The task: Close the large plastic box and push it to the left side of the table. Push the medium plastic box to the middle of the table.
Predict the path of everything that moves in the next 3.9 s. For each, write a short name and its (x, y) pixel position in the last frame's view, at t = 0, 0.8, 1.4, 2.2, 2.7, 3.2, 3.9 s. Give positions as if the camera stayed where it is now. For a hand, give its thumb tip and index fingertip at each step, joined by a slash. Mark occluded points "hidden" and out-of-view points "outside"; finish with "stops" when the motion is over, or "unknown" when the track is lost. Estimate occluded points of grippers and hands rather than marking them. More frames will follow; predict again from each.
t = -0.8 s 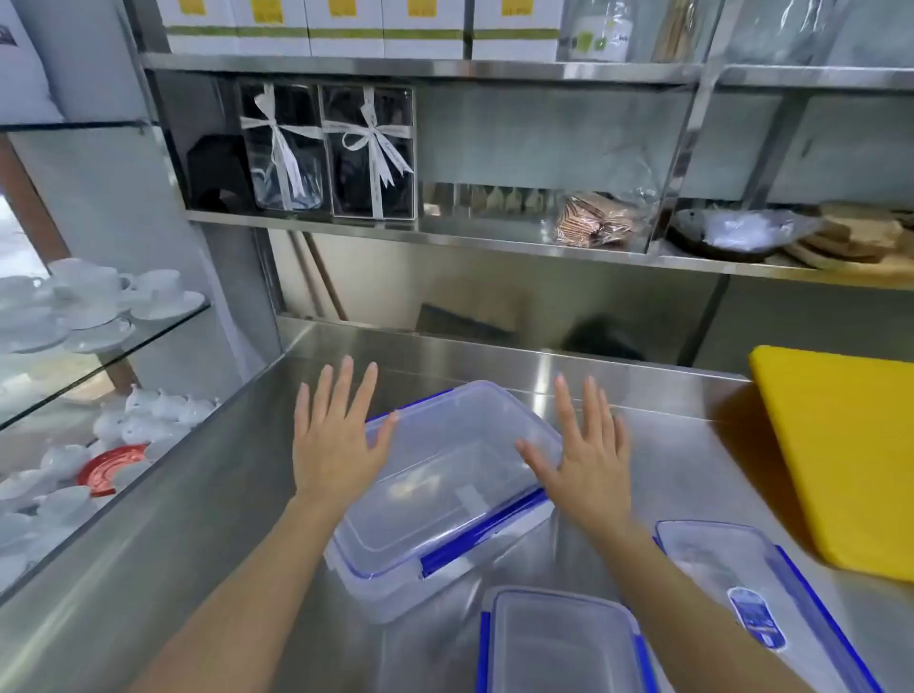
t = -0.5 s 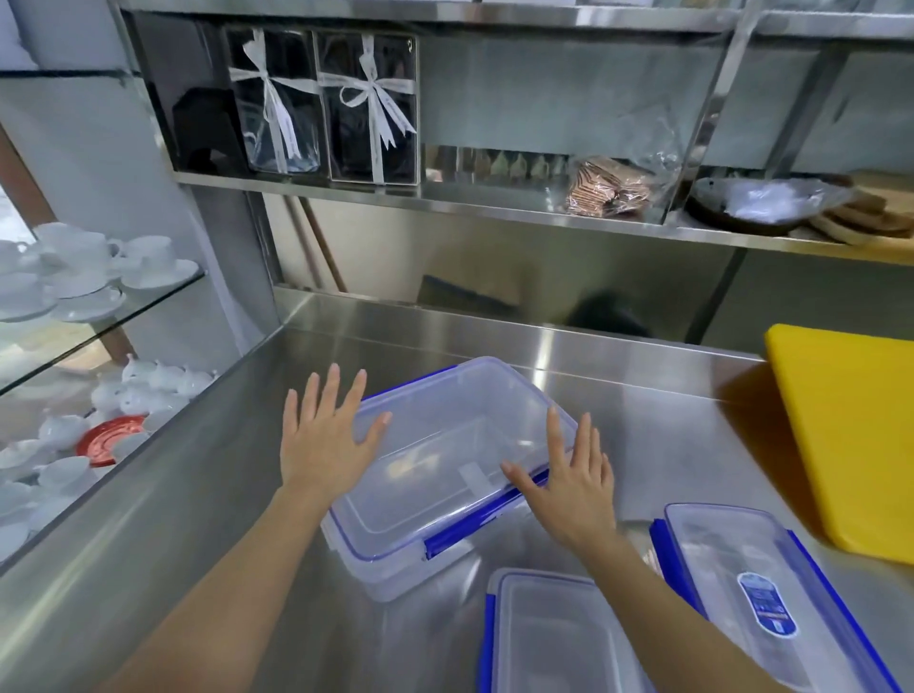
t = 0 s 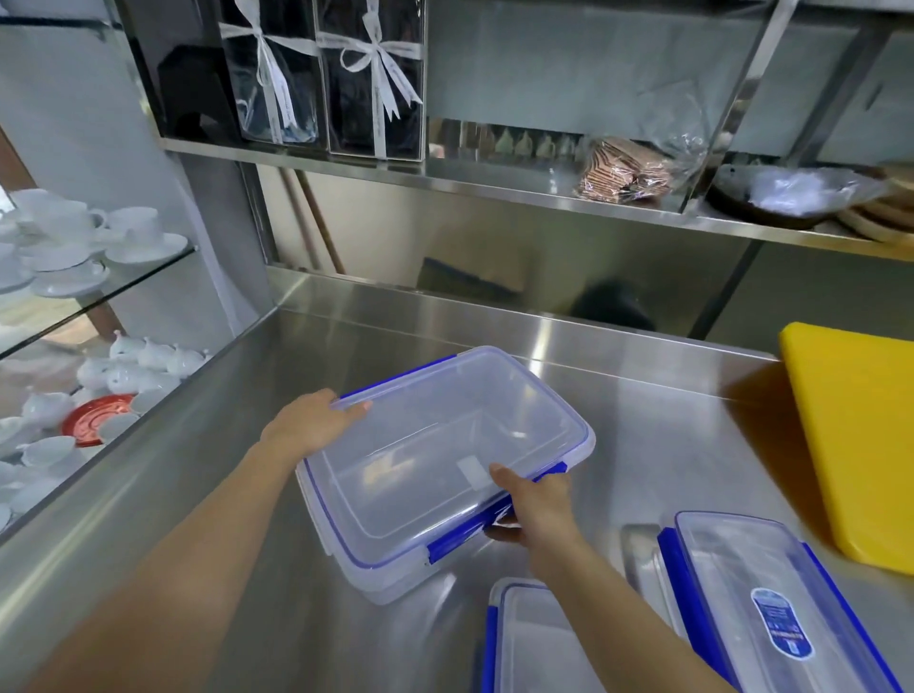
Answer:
large clear plastic box with blue clips: (444, 466) (398, 391) (395, 371) (375, 369) stops
clear plastic box with blue label on lid: (775, 619) (775, 619) (775, 619) (725, 617) (675, 494) (565, 401) (554, 385)
left hand: (368, 401)/(339, 414) (314, 378)/(292, 402) (343, 348)/(301, 341) (760, 639)/(671, 604) (679, 495)/(636, 476) (568, 399)/(544, 373) (552, 390)/(524, 355)
right hand: (492, 469)/(518, 464) (420, 396)/(455, 381) (435, 357)/(481, 339) (784, 599)/(867, 594) (730, 503)/(773, 500) (600, 392)/(621, 391) (577, 382)/(606, 372)

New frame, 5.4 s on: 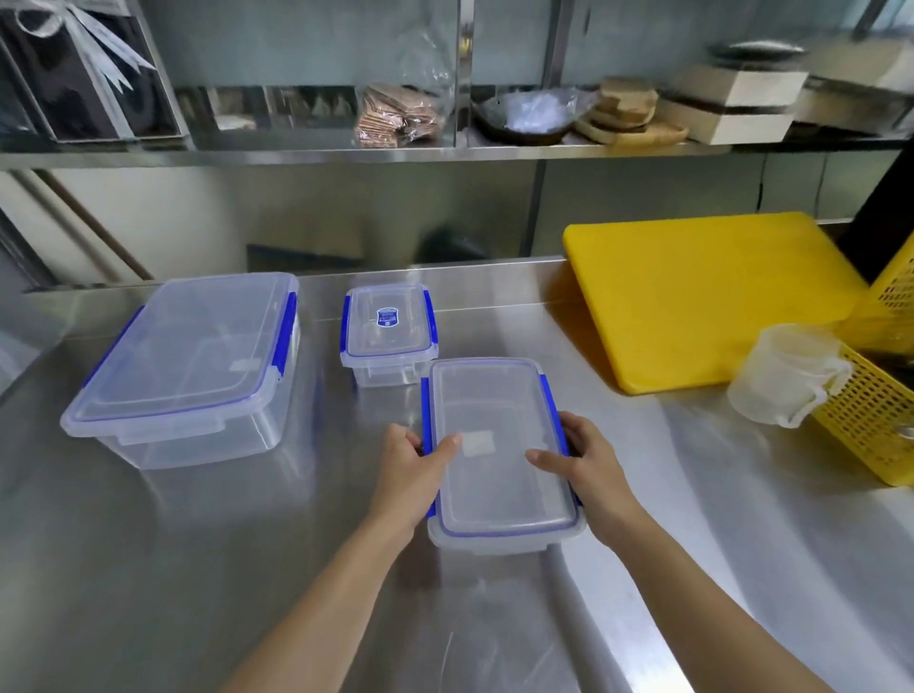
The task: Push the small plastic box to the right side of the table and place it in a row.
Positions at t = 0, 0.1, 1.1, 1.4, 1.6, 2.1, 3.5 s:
large clear plastic box with blue clips: (194, 363) (194, 363) (194, 363) (194, 363) (194, 363) (194, 363) (222, 370)
small clear plastic box with plain lid: (498, 451) (508, 435) (499, 328) (500, 325) (501, 324) (533, 315) (510, 298)
left hand: (456, 432)/(422, 449) (464, 417)/(436, 432) (518, 351)/(477, 312) (507, 349)/(466, 315) (512, 349)/(476, 316) (555, 342)/(496, 306) (163, 356)/(124, 350)
right hand: (525, 454)/(546, 415) (534, 443)/(551, 398) (515, 313)/(531, 296) (518, 312)/(535, 297) (519, 312)/(533, 298) (565, 308)/(574, 301) (232, 366)/(279, 336)

